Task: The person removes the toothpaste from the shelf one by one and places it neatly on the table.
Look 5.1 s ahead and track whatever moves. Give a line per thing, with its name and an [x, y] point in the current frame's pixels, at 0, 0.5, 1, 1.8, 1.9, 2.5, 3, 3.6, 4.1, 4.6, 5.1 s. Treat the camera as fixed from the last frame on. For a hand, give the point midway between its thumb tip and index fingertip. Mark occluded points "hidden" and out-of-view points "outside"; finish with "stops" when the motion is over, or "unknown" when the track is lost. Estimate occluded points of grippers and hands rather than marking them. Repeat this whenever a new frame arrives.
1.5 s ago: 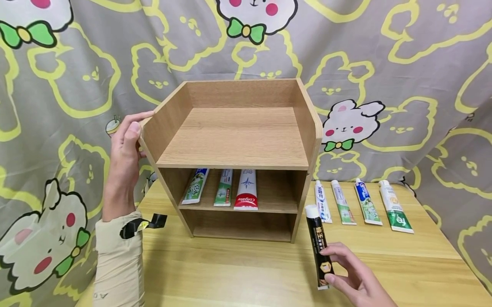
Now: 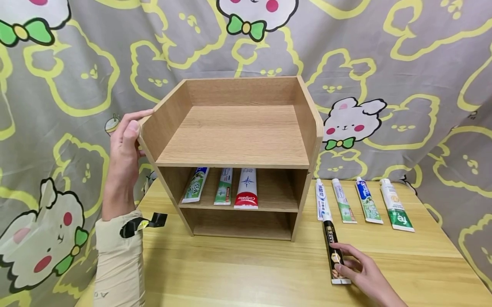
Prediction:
black toothpaste tube: [334, 249] [337, 254] [336, 257] [343, 251] stops
right hand: [335, 257] [333, 259] [333, 262] [336, 254] [336, 251] [321, 241] [299, 232] [264, 204] [249, 186] [240, 182] [238, 185]

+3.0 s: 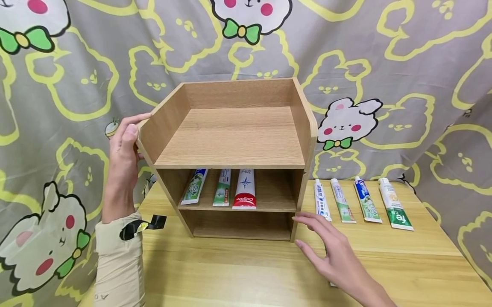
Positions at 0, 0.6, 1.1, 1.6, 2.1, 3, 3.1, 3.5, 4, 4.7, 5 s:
white and red Colgate toothpaste tube: [245, 188] [245, 188] [245, 188] [243, 186] [241, 186] [252, 189] [252, 190] [253, 195] [251, 203] [260, 216] [266, 220]
right hand: [295, 231] [261, 204] [246, 187] [238, 183] [236, 185] [249, 187] [251, 189] [251, 194] [249, 207] [261, 227] [268, 232]

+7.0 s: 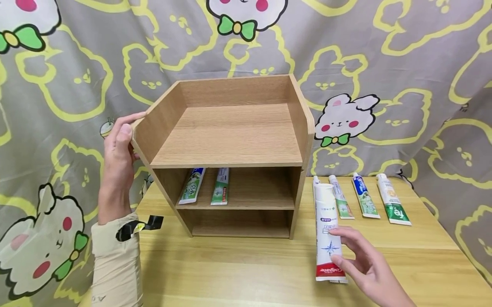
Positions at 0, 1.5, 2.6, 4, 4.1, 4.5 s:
white and red Colgate toothpaste tube: [328, 233] [356, 247] [360, 257] stops
right hand: [334, 244] [361, 251] [366, 263] [350, 245] [348, 244] [325, 241]

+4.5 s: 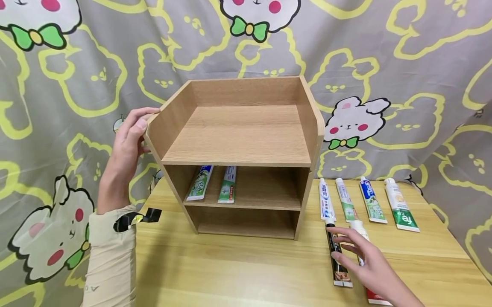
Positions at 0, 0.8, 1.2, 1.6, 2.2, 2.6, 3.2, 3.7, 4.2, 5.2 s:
white and light green toothpaste tube: [228, 184] [228, 184] [228, 184] [228, 184] [228, 184] [229, 183] [229, 184] [234, 185] [235, 189] [243, 196]
right hand: [331, 243] [287, 227] [267, 208] [249, 193] [232, 179] [226, 175] [221, 183] [225, 179] [228, 184] [239, 194]

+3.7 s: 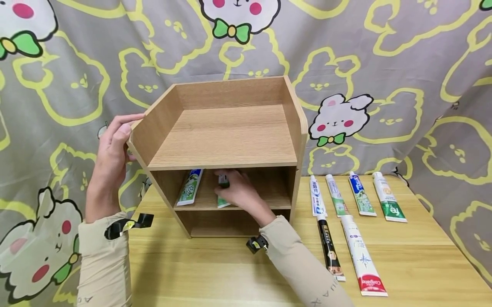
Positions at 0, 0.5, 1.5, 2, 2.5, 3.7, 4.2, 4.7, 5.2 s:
white and light green toothpaste tube: [223, 187] [224, 192] [232, 197] [235, 203] [244, 210] [274, 217] [291, 218] [307, 220] [318, 221]
right hand: [214, 182] [217, 186] [228, 196] [232, 205] [243, 217] [275, 228] [293, 228] [309, 230] [321, 229]

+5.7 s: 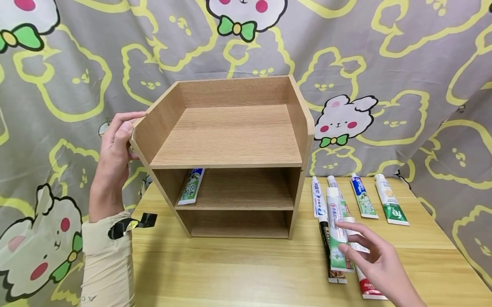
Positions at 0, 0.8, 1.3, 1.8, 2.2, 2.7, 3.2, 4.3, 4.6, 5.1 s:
white and light green toothpaste tube: [337, 229] [361, 227] [381, 240] [387, 247] [389, 255] [390, 256] [390, 255] [381, 249] stops
right hand: [340, 236] [368, 239] [382, 243] [390, 248] [391, 251] [391, 257] [392, 259] [384, 244] [375, 239] [343, 236]

